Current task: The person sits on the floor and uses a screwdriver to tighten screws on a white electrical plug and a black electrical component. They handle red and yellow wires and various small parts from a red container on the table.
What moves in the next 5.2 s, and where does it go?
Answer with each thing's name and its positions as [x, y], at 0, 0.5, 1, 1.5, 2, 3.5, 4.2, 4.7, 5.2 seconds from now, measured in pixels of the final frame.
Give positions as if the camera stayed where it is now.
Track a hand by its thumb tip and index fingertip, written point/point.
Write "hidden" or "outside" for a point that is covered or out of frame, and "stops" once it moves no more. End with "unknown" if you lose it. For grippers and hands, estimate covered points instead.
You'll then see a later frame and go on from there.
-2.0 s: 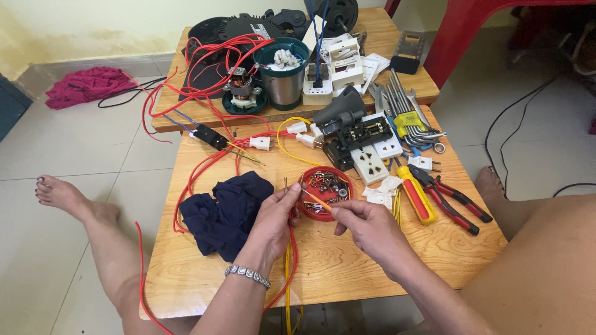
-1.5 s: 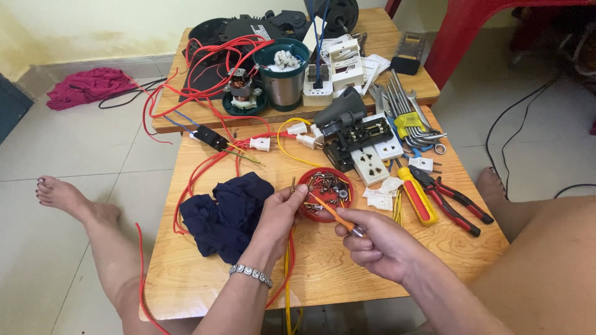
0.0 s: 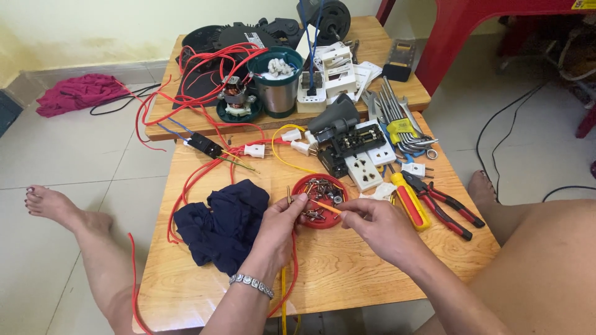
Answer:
thin orange screwdriver: [329, 207] [330, 209] [336, 213] [332, 211] [328, 211] [330, 210] [328, 209] [327, 211] [347, 203]
long red wire: [295, 256] [292, 260] [292, 261] [292, 261] [291, 261] [290, 261] [291, 259] [290, 262] [297, 206]
left hand: [305, 195]/[307, 198] [303, 195]/[302, 205] [305, 192]/[305, 197] [306, 194]/[306, 196] [306, 193]/[306, 194] [306, 194]/[306, 195] [305, 193]/[308, 199] [310, 199]/[309, 202] [318, 216]/[316, 210]
right hand: [347, 221]/[339, 212] [346, 226]/[339, 212] [344, 226]/[348, 217] [343, 226]/[349, 221] [343, 224]/[346, 223] [342, 225]/[346, 219] [339, 219]/[334, 220] [340, 221]/[336, 219] [361, 215]/[357, 213]

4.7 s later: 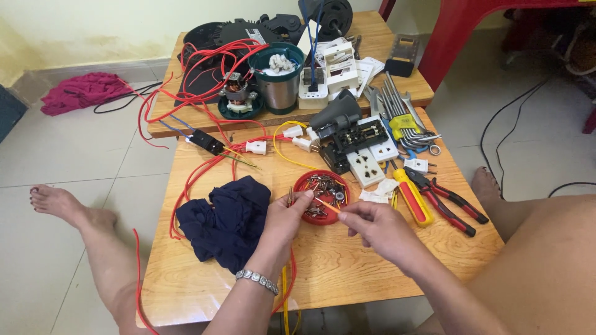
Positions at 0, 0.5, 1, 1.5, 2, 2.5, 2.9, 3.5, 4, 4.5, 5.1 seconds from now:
thin orange screwdriver: [331, 207] [350, 200] [345, 202] [332, 208] [322, 207] [321, 205] [322, 204] [338, 210] stops
long red wire: [293, 259] [300, 202] [289, 266] [288, 259] [288, 250] stops
left hand: [314, 195]/[312, 198] [322, 212]/[320, 206] [315, 212]/[302, 197] [304, 200]/[299, 185] [297, 191]/[300, 190] [300, 189]/[304, 192] [305, 187]/[309, 194] [313, 191]/[315, 198] [311, 191]/[314, 195] [313, 190]/[314, 195] [315, 190]/[316, 194]
right hand: [343, 218]/[340, 215] [364, 211]/[361, 210] [358, 212]/[353, 210] [344, 218]/[340, 217] [335, 216]/[331, 219] [338, 214]/[330, 218] [338, 211]/[332, 217] [338, 221]/[339, 213] [342, 223]/[338, 208] [344, 224]/[340, 209] [348, 222]/[347, 207]

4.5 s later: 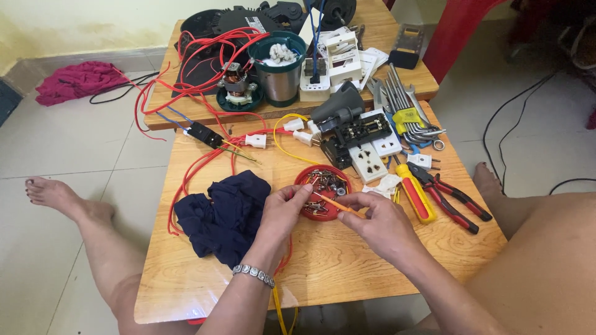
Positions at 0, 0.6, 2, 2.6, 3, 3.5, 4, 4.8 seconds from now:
thin orange screwdriver: [340, 206] [342, 204] [334, 202] [334, 203] [334, 201] [334, 203] [339, 199] [353, 190]
long red wire: [291, 247] [291, 246] [291, 247] [290, 248] [291, 249] [291, 249] [285, 254] [284, 264]
left hand: [313, 186]/[314, 191] [316, 186]/[316, 190] [314, 187]/[315, 188] [314, 187]/[315, 189] [317, 187]/[316, 188] [313, 187]/[315, 188] [308, 187]/[309, 191] [315, 202]/[308, 196]
right hand: [345, 221]/[340, 206] [349, 219]/[348, 204] [349, 208]/[347, 220] [350, 207]/[349, 220] [351, 206]/[349, 221] [345, 215]/[344, 212] [354, 206]/[347, 213] [362, 202]/[356, 208]

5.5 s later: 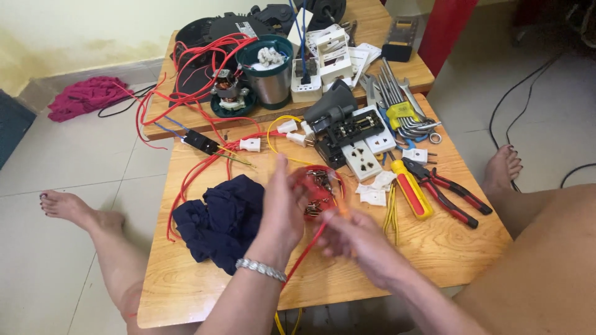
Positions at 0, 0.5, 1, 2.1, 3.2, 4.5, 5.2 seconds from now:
thin orange screwdriver: [345, 216] [431, 173] [367, 181] [321, 179] [329, 183] [332, 173] [353, 166]
long red wire: [308, 249] [324, 234] [253, 234] [224, 230] [187, 259] [180, 250] [180, 250]
long yellow wire: [277, 320] [277, 320] [277, 320] [244, 248] [189, 258] [185, 225] [185, 225]
black circuit breaker with blue leads: [200, 142] [200, 142] [200, 142] [200, 142] [200, 142] [200, 142] [168, 138]
short yellow wire: [232, 159] [232, 159] [232, 159] [232, 159] [232, 159] [232, 159] [195, 153]
left hand: [277, 159]/[295, 161] [323, 267]/[314, 264] [234, 175]/[243, 174] [217, 184]/[228, 168] [162, 232]/[161, 228] [222, 153]/[219, 149] [188, 145]/[166, 157]
right hand: [328, 215]/[321, 219] [418, 166]/[410, 167] [350, 181]/[345, 187] [310, 184]/[296, 196] [309, 189]/[308, 186] [318, 186]/[313, 184] [345, 178]/[344, 175]

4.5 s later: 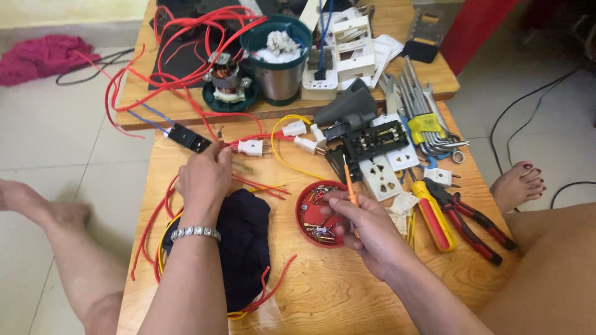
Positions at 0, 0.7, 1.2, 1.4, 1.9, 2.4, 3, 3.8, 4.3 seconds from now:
thin orange screwdriver: [351, 189] [372, 182] [360, 198] [373, 195] [380, 202] [342, 213] [312, 222] [317, 218] [322, 223]
black circuit breaker with blue leads: [189, 139] [163, 126] [151, 118] [210, 111] [262, 171] [288, 193] [299, 196] [314, 195] [316, 196]
round red container of screws: [327, 213] [334, 207] [333, 212] [342, 215] [348, 227] [331, 244] stops
short yellow wire: [238, 167] [196, 148] [210, 136] [257, 170] [285, 229] [282, 254] hidden hidden hidden
left hand: [227, 151]/[222, 145] [186, 136]/[159, 147] [193, 122]/[181, 120] [244, 140]/[239, 131] [293, 205]/[266, 179] [290, 224]/[279, 190] [288, 219]/[285, 191] [291, 211]/[291, 179] [292, 212]/[291, 183]
right hand: [336, 202]/[328, 198] [362, 195]/[360, 189] [351, 214]/[354, 200] [365, 210]/[362, 195] [373, 218]/[368, 202] [345, 233]/[340, 213] [324, 238]/[316, 224] [328, 232]/[321, 219] [333, 239]/[320, 220]

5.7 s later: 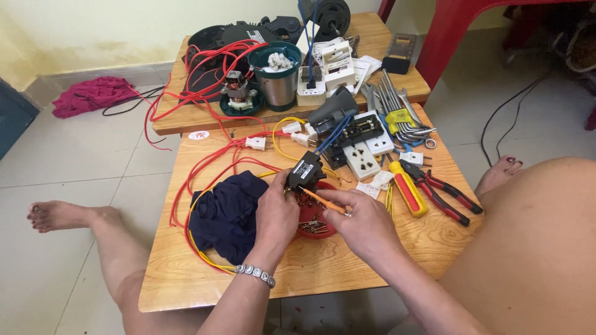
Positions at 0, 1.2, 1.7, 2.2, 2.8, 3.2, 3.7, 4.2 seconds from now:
thin orange screwdriver: [325, 202] [320, 188] [319, 203] [388, 187] [385, 193] [391, 191] [329, 195] [315, 200]
black circuit breaker with blue leads: [305, 173] [262, 152] [256, 154] [248, 152] [292, 162] [299, 166] [294, 169] [291, 173]
left hand: [289, 193]/[290, 168] [283, 173]/[273, 160] [279, 170]/[265, 161] [267, 169]/[247, 152] [303, 185]/[290, 164] [308, 189]/[296, 169] [297, 190]/[289, 169] [271, 171]/[288, 175]
right hand: [326, 217]/[320, 198] [315, 202]/[314, 212] [303, 224]/[314, 225] [369, 192]/[373, 192] [380, 207]/[387, 198] [384, 201]/[396, 195] [335, 211]/[330, 195] [323, 212]/[316, 199]

